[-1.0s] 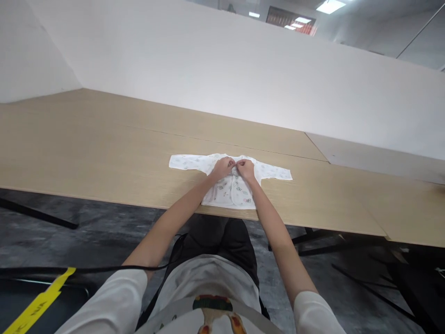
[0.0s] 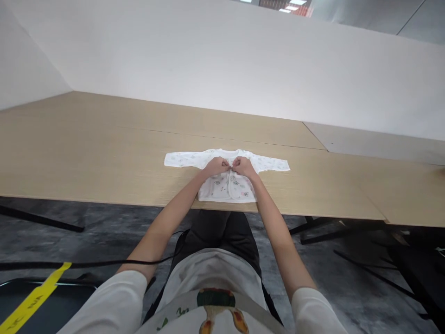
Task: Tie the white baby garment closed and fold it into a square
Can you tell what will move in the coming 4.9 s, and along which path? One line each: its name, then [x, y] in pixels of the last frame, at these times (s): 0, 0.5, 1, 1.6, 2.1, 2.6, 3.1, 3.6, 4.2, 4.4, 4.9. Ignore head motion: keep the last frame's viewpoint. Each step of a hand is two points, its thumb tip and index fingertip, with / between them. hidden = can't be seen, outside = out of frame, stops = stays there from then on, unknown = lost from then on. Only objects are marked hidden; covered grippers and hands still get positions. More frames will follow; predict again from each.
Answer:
left hand: [229, 169]/[229, 170] [231, 165]/[231, 169] [229, 166]/[233, 169] [232, 170]/[229, 174] [229, 179]/[229, 180] [231, 176]/[230, 178] [233, 174]/[236, 174] [226, 160]/[228, 159] [230, 158]/[232, 158] [230, 157]/[231, 155] [230, 156]/[231, 153]
right hand: [235, 170]/[234, 167] [234, 168]/[233, 163] [234, 169]/[232, 162] [241, 164]/[240, 158] [234, 181]/[236, 182] [233, 179]/[237, 180] [236, 163]/[239, 172] [232, 162]/[233, 161] [236, 160]/[232, 160] stops

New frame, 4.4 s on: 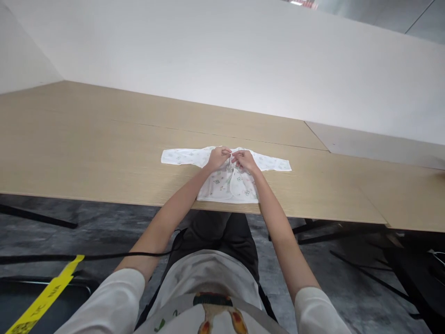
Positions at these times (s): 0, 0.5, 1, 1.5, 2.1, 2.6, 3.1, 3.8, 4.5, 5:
left hand: [230, 154]/[231, 153] [230, 153]/[232, 151] [225, 161]/[226, 163] [231, 168]/[233, 167] [231, 164]/[231, 162] [230, 163]/[231, 162] [229, 162]/[232, 160] stops
right hand: [234, 155]/[232, 156] [233, 156]/[234, 157] [233, 157]/[234, 162] [236, 169]/[236, 169] [235, 165]/[241, 167] [236, 166]/[237, 168] [233, 165]/[234, 168] [232, 163]/[234, 166] [233, 165]/[233, 166] [236, 164]/[237, 165]

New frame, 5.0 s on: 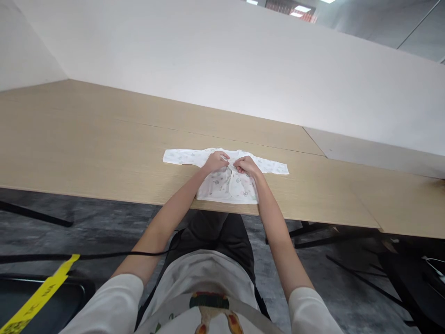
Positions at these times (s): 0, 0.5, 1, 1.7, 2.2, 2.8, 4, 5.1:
left hand: [228, 165]/[229, 161] [228, 166]/[231, 162] [226, 166]/[231, 162] [226, 176]/[228, 177] [231, 178]/[232, 177] [227, 175]/[231, 171] [230, 175]/[233, 170] [232, 174]/[230, 168]
right hand: [235, 166]/[237, 167] [233, 169]/[237, 168] [233, 168]/[237, 169] [230, 178]/[240, 176] [236, 176]/[240, 176] [233, 176]/[232, 176] stops

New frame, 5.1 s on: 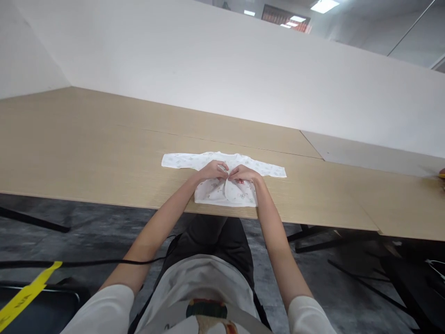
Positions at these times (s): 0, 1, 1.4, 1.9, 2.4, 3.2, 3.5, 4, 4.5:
white patterned baby garment: [227, 180] [227, 179] [227, 178] [228, 152] [227, 175] [227, 184] stops
left hand: [229, 178]/[228, 172] [226, 180]/[222, 175] [188, 158]/[186, 155] [187, 118]/[178, 116] [173, 168]/[172, 163] unknown
right hand: [229, 180]/[231, 182] [228, 182]/[230, 182] [252, 163]/[252, 162] [283, 145]/[285, 146] [286, 179]/[293, 182] [281, 184]/[285, 178] [234, 180]/[237, 167] [213, 216]/[211, 210] [230, 235]/[226, 231]

